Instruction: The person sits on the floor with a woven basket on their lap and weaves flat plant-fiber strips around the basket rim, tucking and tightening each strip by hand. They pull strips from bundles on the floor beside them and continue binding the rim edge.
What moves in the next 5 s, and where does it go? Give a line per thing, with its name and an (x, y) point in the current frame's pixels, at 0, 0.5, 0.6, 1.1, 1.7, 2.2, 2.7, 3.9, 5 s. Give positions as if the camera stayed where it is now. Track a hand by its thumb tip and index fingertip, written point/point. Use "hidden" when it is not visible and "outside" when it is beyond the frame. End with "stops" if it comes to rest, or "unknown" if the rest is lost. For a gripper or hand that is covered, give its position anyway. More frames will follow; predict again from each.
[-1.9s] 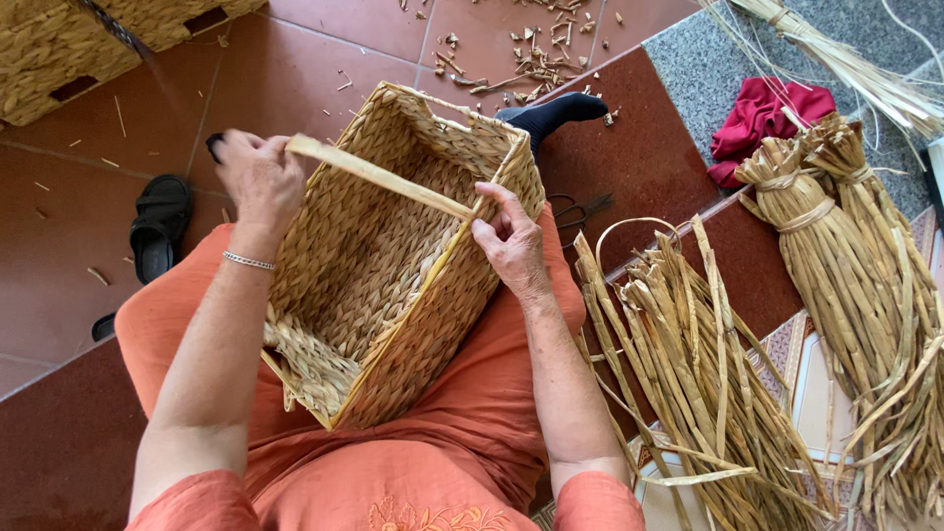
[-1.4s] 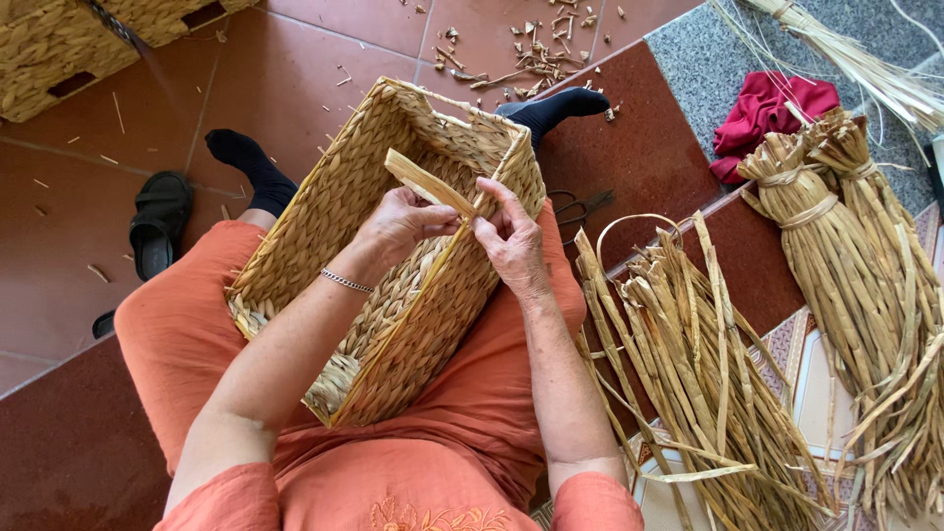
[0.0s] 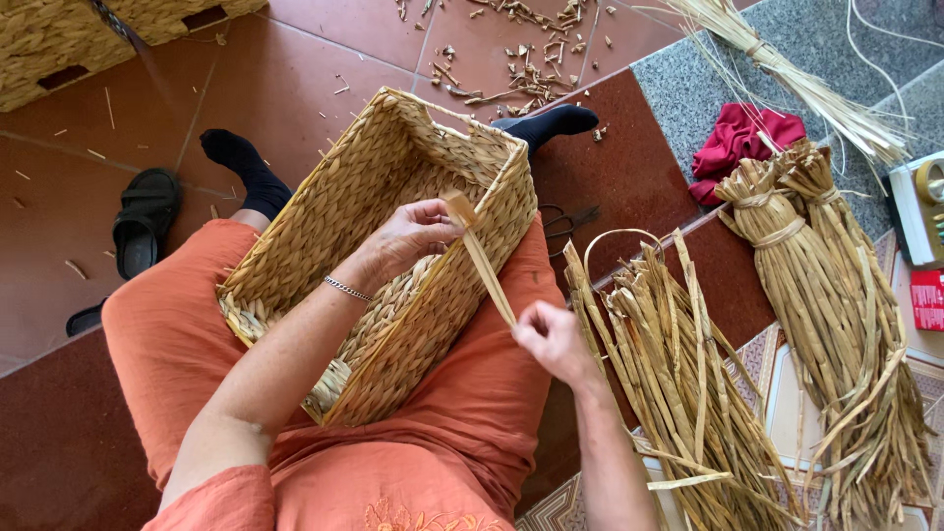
flat plant-fiber strip: (475, 248) (490, 321) (489, 323) (486, 339) (486, 340) (342, 172) (375, 193) (412, 196) (456, 245)
left hand: (467, 227)/(469, 213) (465, 230)/(472, 223) (467, 224)/(469, 226) (473, 223)/(471, 217) (460, 259)/(476, 207) (439, 200)/(446, 193) (364, 162)/(274, 117) (457, 227)/(452, 213) (461, 231)/(460, 222)
right hand: (520, 329)/(522, 335) (526, 413)/(530, 410) (513, 379)/(518, 347) (469, 289)/(476, 311) (476, 303)/(476, 326) (470, 236)/(468, 208) (460, 243)/(465, 206) (458, 241)/(478, 206) (497, 314)/(499, 318)

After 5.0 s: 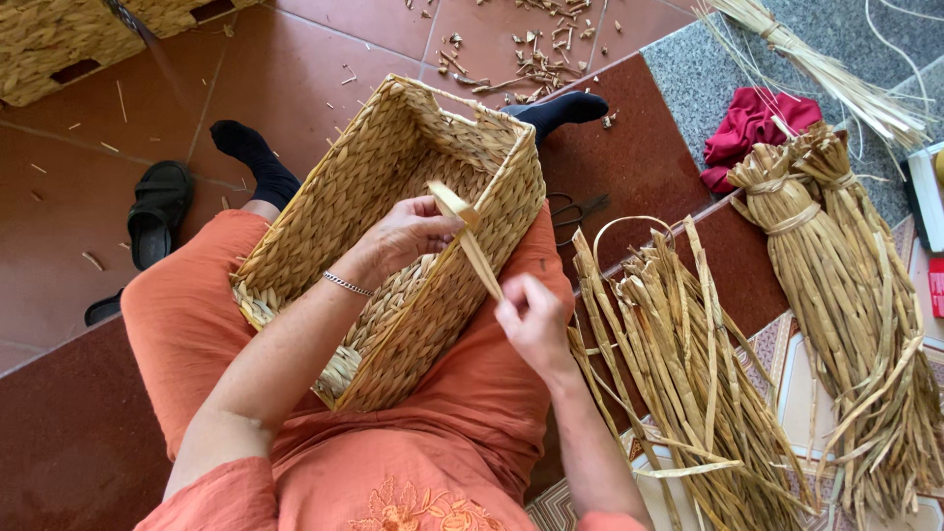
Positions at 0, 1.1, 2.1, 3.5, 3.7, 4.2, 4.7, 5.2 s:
flat plant-fiber strip: (465, 233) (486, 325) (469, 333) (437, 235) (401, 223) (405, 211) (424, 216) (426, 220)
left hand: (470, 219)/(468, 209) (465, 233)/(460, 229) (456, 252)/(449, 241) (426, 242)/(422, 231) (361, 207)/(362, 205) (426, 226)/(430, 217) (451, 241)/(448, 226) (454, 239)/(456, 226)
right hand: (506, 302)/(509, 305) (471, 287)/(473, 301) (466, 311)/(468, 336) (468, 228)/(462, 210) (467, 247)/(483, 215) (457, 247)/(473, 245) (457, 248)/(465, 246) (458, 258)/(462, 248)

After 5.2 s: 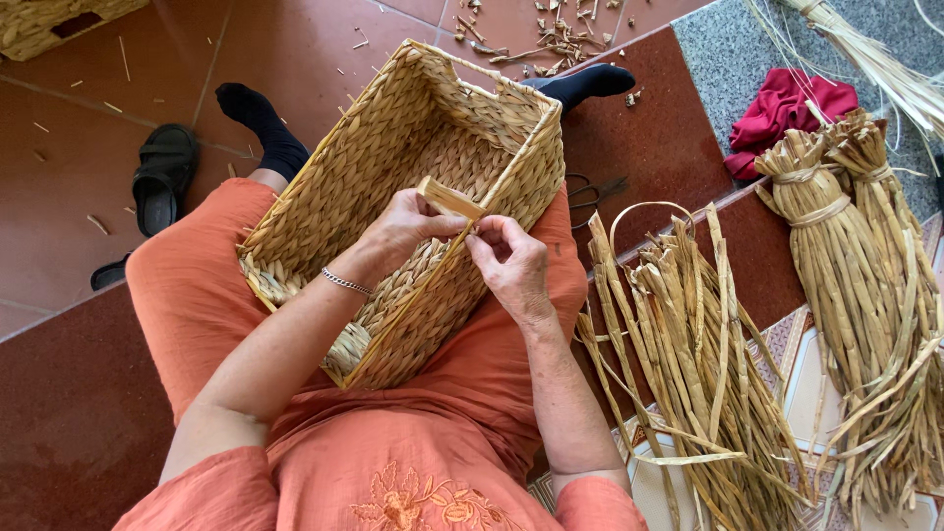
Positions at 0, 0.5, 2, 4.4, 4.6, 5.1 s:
flat plant-fiber strip: (441, 196) (464, 218) (483, 318) (409, 192) (418, 196) (420, 205)
left hand: (470, 218)/(472, 205) (468, 222)/(470, 209) (468, 237)/(452, 239) (386, 186)/(391, 196) (418, 197)/(427, 205) (443, 225)/(444, 216)
right hand: (472, 238)/(477, 227) (510, 271)/(511, 273) (474, 295)/(487, 320) unknown

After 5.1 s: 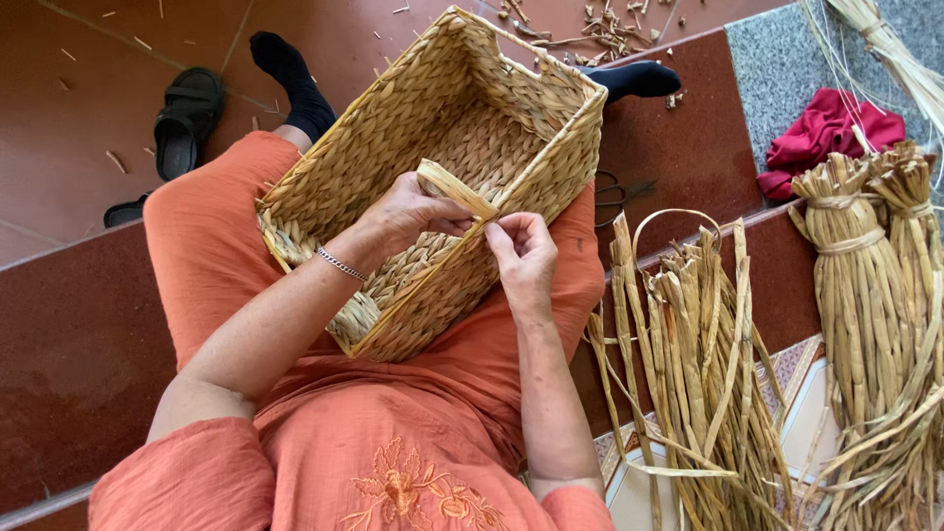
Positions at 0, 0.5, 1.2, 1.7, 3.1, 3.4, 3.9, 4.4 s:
flat plant-fiber strip: (447, 183) (460, 175) (465, 175) (466, 175) (494, 292) (490, 299) stops
left hand: (469, 206)/(470, 198) (483, 216)/(485, 202) (485, 217)/(487, 196) (487, 222)/(490, 200) (475, 233)/(484, 215) (480, 242)/(482, 217) (467, 249)/(459, 243) (468, 273)/(483, 231)
right hand: (490, 226)/(500, 224) (488, 222)/(503, 223) (487, 219)/(497, 217) (484, 222)/(497, 218) (513, 354)/(517, 357) (496, 328)/(503, 307) (478, 289)/(491, 316) (484, 306)/(494, 338)

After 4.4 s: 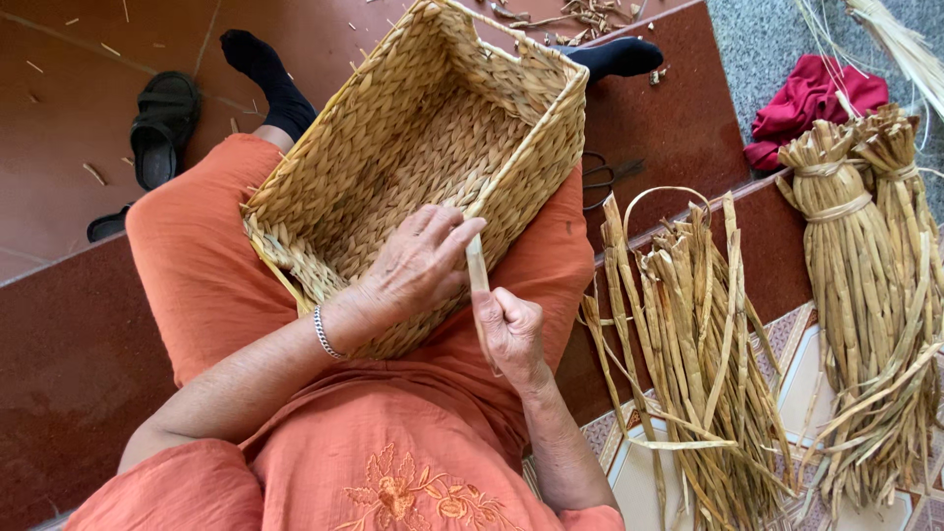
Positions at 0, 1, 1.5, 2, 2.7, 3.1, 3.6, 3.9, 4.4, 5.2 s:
flat plant-fiber strip: (479, 283) (411, 184) (415, 187) (417, 193) (426, 205) (431, 204) (433, 207) (465, 250) (471, 277) (459, 279)
left hand: (461, 264)/(472, 221) (384, 169)/(378, 129) (400, 182)/(406, 197) (420, 208)/(422, 200) (447, 231)/(445, 209) (455, 229)/(455, 211) (448, 231)/(450, 208) (449, 231)/(453, 222) (453, 237)/(460, 225) (453, 247)/(440, 246)
right hand: (478, 296)/(491, 327) (464, 234)/(482, 188) (447, 253)/(452, 241) (433, 264)/(430, 249) (460, 239)/(474, 238) (457, 238)/(465, 233) (460, 247)/(467, 247) (497, 278)/(499, 283) (495, 318)/(501, 320) (454, 291)/(467, 313)

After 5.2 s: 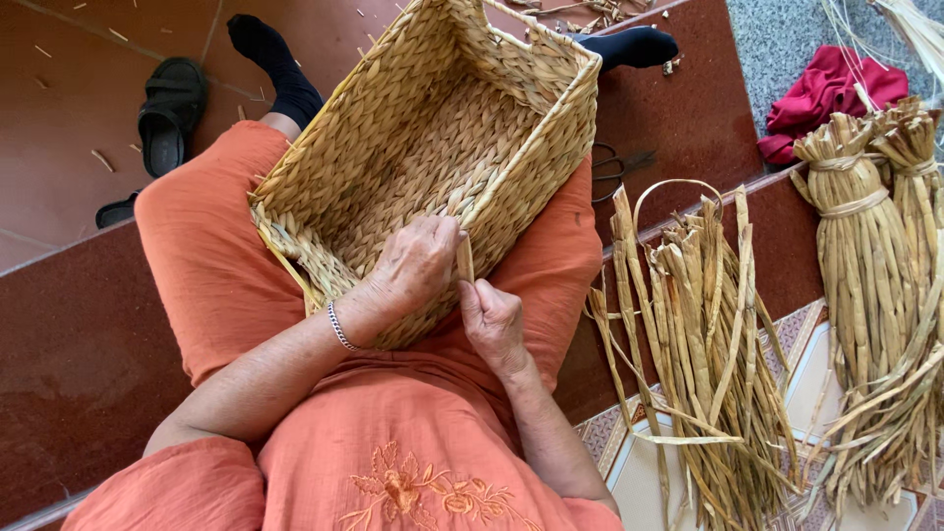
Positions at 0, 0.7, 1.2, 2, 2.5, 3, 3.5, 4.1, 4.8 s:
flat plant-fiber strip: (466, 270) (448, 277) (416, 191) (425, 206) (436, 220) (441, 219) (451, 241) (457, 274) (452, 273)
left hand: (460, 238)/(447, 237) (459, 243)/(455, 226) (426, 190)/(420, 177) (422, 210)/(422, 202) (441, 238)/(440, 223) (443, 236)/(450, 229) (442, 230)/(446, 225) (442, 251)/(443, 239) (443, 258)/(427, 260)
right hand: (461, 282)/(474, 304) (470, 286)/(459, 308) (460, 223)/(464, 206) (453, 247)/(471, 198) (455, 247)/(474, 198) (453, 248)/(470, 234) (458, 270)/(468, 271) (469, 305)/(479, 299) (448, 288)/(462, 307)

